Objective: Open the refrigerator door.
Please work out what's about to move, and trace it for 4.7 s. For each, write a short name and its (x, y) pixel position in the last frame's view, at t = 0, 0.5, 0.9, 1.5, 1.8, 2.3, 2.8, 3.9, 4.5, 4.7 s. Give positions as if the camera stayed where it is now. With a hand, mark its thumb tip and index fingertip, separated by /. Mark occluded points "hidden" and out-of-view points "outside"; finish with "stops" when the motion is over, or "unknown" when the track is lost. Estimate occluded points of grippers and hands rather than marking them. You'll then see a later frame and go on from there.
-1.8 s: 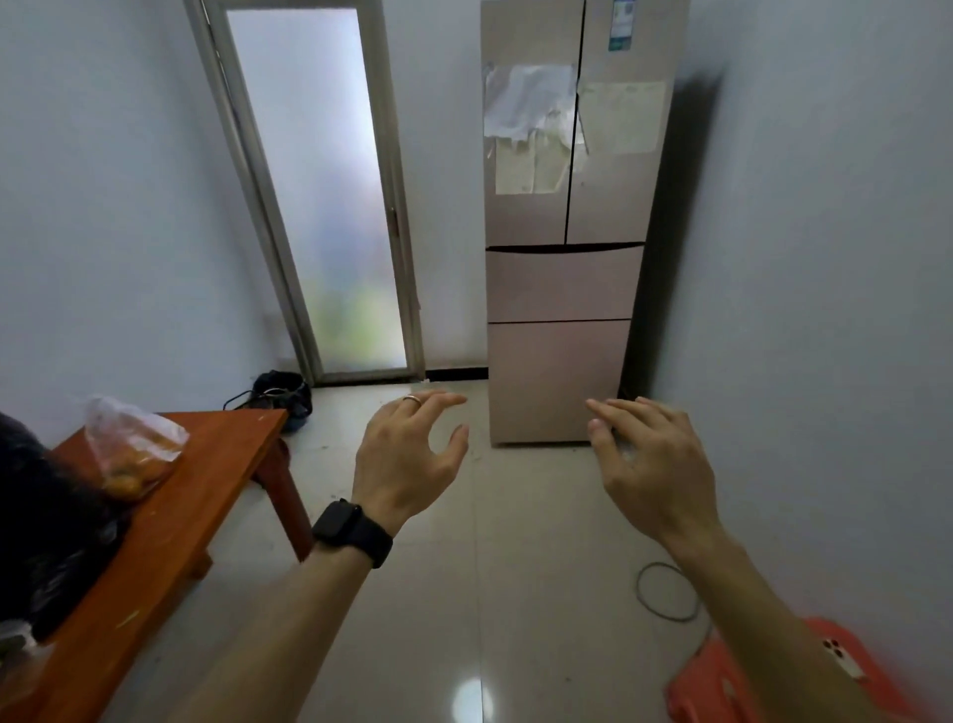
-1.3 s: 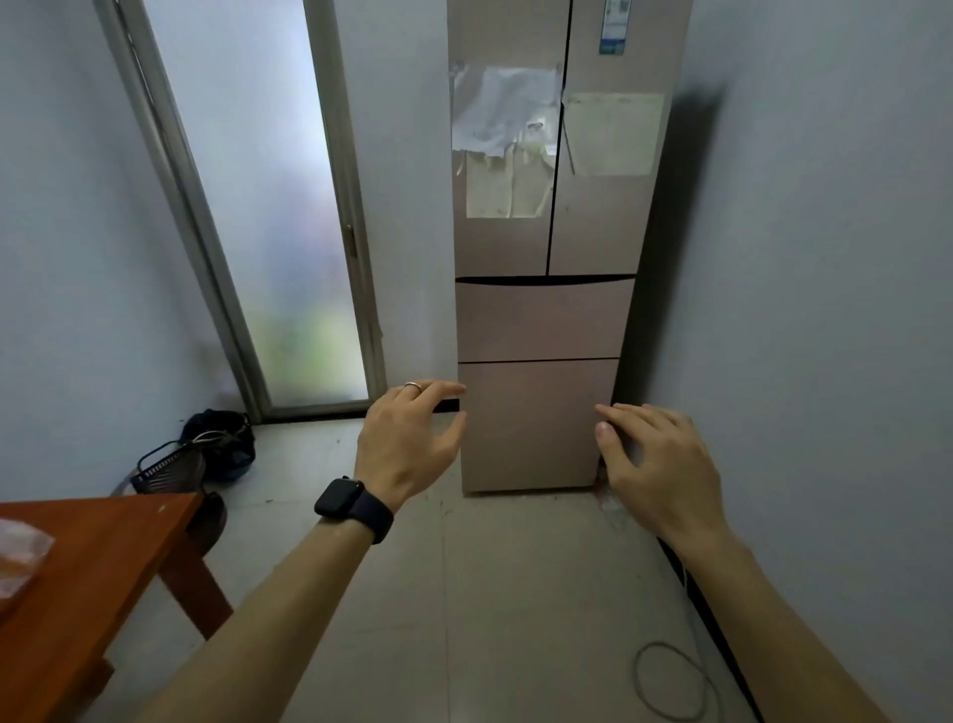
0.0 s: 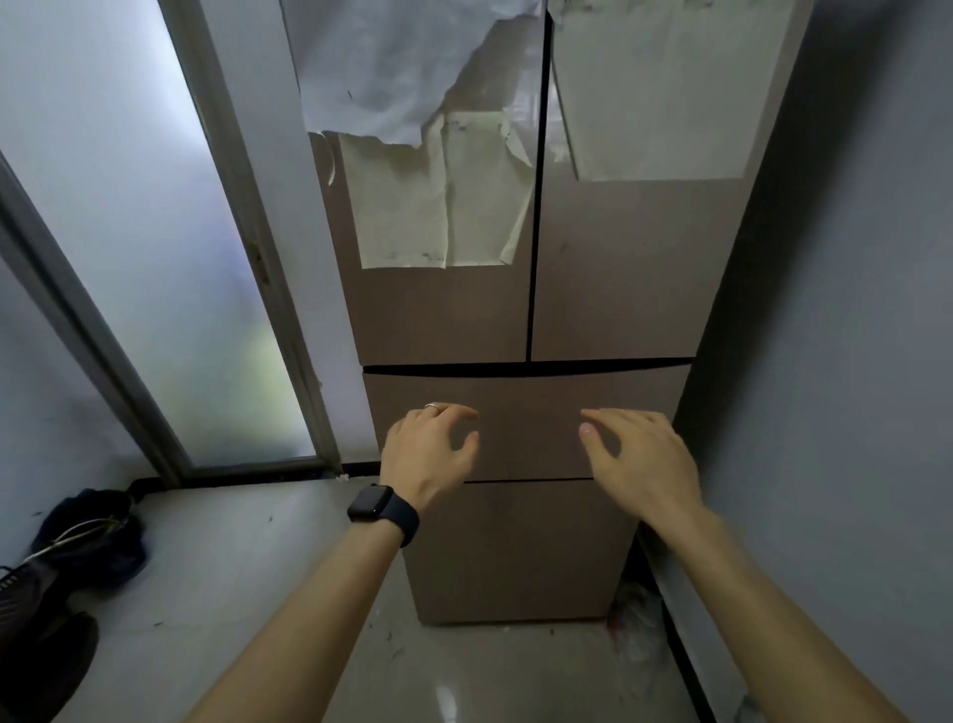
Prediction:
left upper refrigerator door with torn papers: (429, 157) (429, 157) (439, 170) (430, 176) (424, 188) (415, 218) (501, 347) stops
right upper refrigerator door with blue sticker: (655, 157) (655, 157) (641, 175) (646, 172) (656, 188) (721, 232) (743, 235) (858, 125) (881, 124) (882, 147)
left hand: (475, 431)/(474, 413) (491, 345)/(494, 360) (489, 322)/(501, 351) (487, 325)/(498, 354) (478, 339)/(490, 375) (422, 388)/(436, 413) (600, 424)/(591, 406) (847, 333)/(857, 310) (887, 327)/(880, 292) (790, 355)/(791, 321)
right hand: (586, 425)/(584, 409) (575, 345)/(561, 364) (577, 309)/(552, 346) (581, 311)/(564, 350) (607, 339)/(595, 375) (694, 408)/(689, 409) (681, 477)/(710, 456) (856, 372)/(928, 326) (908, 371)/(938, 320) (869, 399)/(865, 369)

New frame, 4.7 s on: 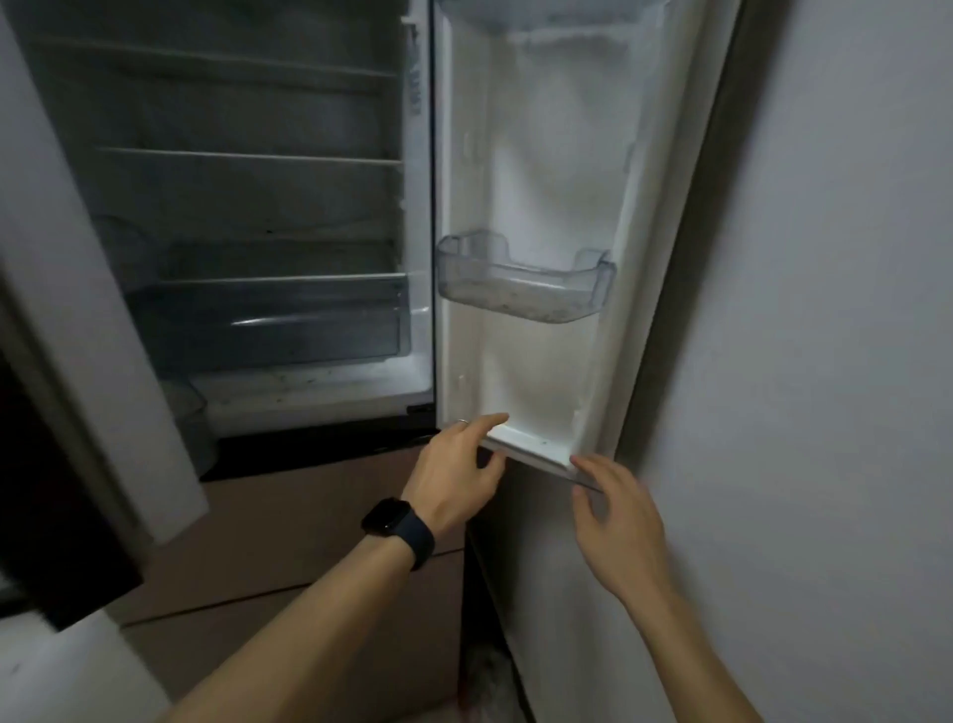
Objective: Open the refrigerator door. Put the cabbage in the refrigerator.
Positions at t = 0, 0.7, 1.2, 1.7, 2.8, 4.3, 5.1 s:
left upper refrigerator door with torn papers: (67, 358) (67, 358) outside outside outside hidden hidden
left hand: (500, 449)/(504, 409) (2, 511)/outside outside outside outside unknown
right hand: (578, 489)/(575, 455) (108, 472)/(174, 394) (42, 514)/(85, 427) outside outside unknown

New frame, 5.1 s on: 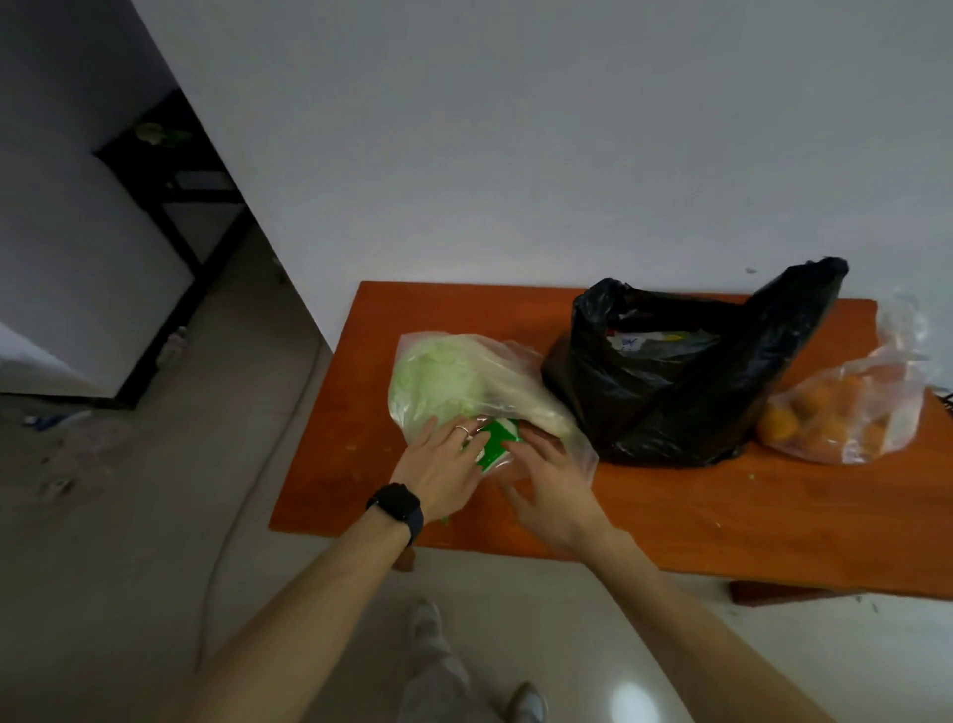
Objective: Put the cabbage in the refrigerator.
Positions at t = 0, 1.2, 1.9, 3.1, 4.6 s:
clear plastic vegetable bag: (488, 400) (459, 394) (464, 395) (452, 380) (456, 379)
left hand: (479, 463)/(486, 426) (419, 330)/(412, 326) (416, 322)/(406, 328) (416, 316)/(420, 322) (411, 326)/(413, 331)
right hand: (505, 478)/(502, 440) (457, 325)/(460, 333) (462, 328)/(465, 338) (477, 334)/(481, 339) (452, 326)/(455, 334)

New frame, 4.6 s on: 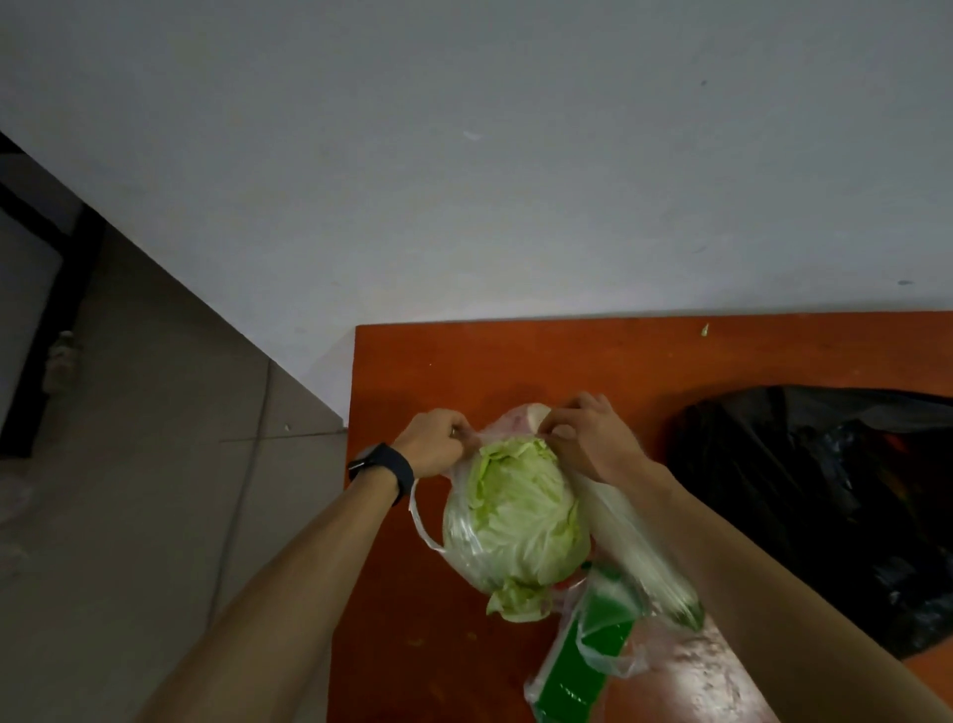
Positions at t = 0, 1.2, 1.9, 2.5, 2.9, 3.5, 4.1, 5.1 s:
green cabbage: (517, 514) (514, 574) (532, 621) (505, 674) (481, 708) outside outside hidden
clear plastic vegetable bag: (551, 507) (562, 540) (588, 595) (597, 625) (548, 668) (548, 668) (548, 668) hidden
left hand: (473, 435)/(474, 437) (442, 504)/(445, 483) (618, 637)/(567, 541) outside/(504, 619) (489, 687)/(408, 634) outside/(429, 686) outside unknown
right hand: (541, 434)/(542, 439) (512, 619)/(530, 571) (632, 677)/(628, 625) (617, 662)/(614, 638) (514, 641)/(562, 621) outside outside unknown

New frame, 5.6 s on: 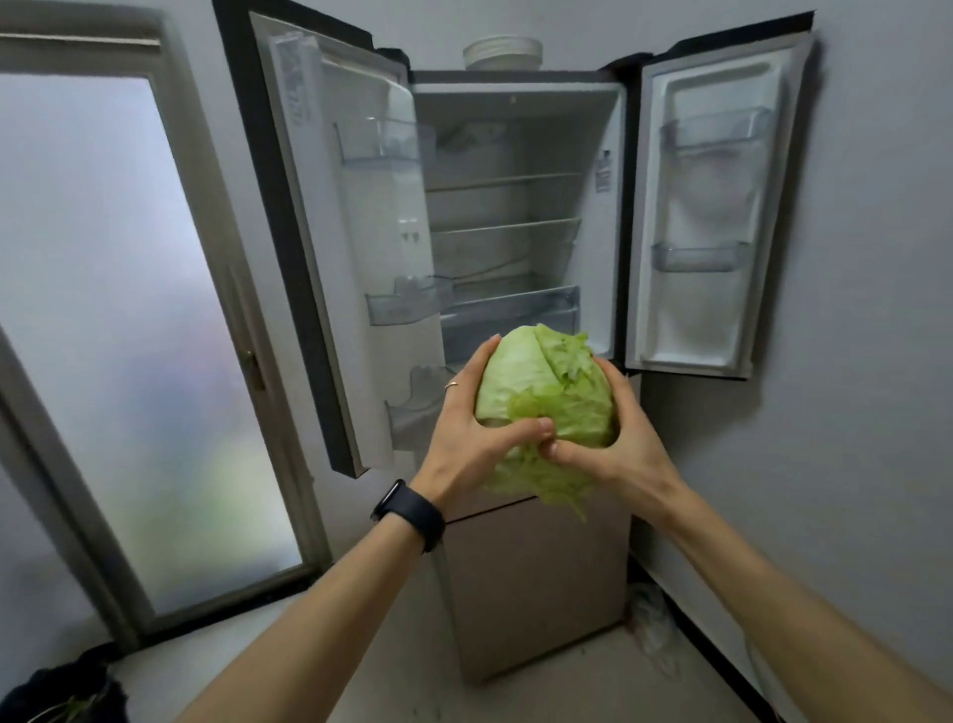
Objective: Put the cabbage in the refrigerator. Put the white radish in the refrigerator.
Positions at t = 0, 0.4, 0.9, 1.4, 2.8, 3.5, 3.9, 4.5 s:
green cabbage: (545, 405) (596, 324) (537, 293) (475, 272) (442, 276) (436, 276) (436, 276) hidden
left hand: (551, 428)/(505, 334) (616, 324)/(584, 262) (558, 285)/(531, 248) (493, 263)/(469, 235) (471, 273)/(428, 259) (517, 347)/(508, 333) (503, 495)/(474, 500) unknown
right hand: (542, 451)/(583, 353) (613, 341)/(632, 283) (556, 299)/(563, 260) (491, 273)/(496, 247) (463, 288)/(471, 259) (537, 335)/(526, 333) (530, 457)/(513, 456) outside

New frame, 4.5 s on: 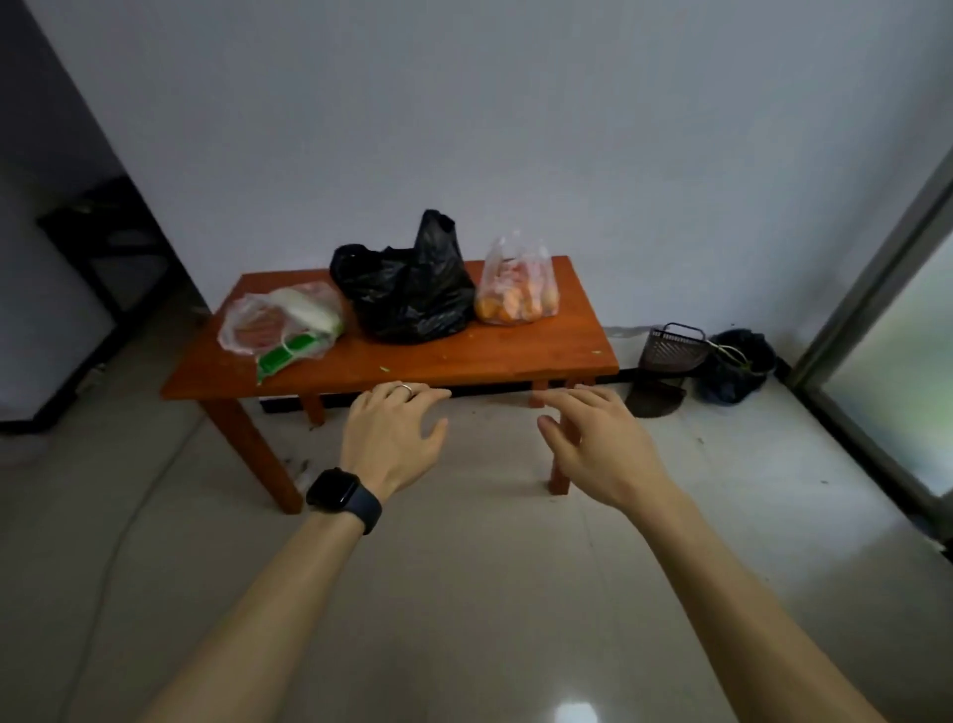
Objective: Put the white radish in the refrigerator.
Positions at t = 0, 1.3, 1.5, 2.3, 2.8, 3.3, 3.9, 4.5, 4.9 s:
white radish: (308, 310) (308, 310) (308, 310) (308, 310) (313, 304) (320, 312) (319, 312) (291, 245) (267, 207)
clear plastic vegetable bag: (278, 323) (278, 323) (278, 323) (291, 312) (296, 320) (298, 300) (302, 308) (289, 302) (276, 282)
green plastic packet: (287, 353) (287, 353) (286, 347) (274, 332) stops
left hand: (444, 417)/(443, 387) (259, 353)/(263, 348) (270, 349)/(263, 343) (288, 300)/(306, 283) (308, 309)/(329, 301) (310, 317)/(335, 316) (315, 313)/(334, 318) (288, 242)/(298, 226) (261, 184)/(274, 186)
right hand: (543, 418)/(535, 391) (290, 344)/(290, 339) (281, 345)/(277, 334) (324, 310)/(343, 312) (346, 330)/(352, 340) (325, 308)/(340, 322) (329, 341)/(332, 338) (310, 320)/(322, 317) (272, 247)/(310, 241)

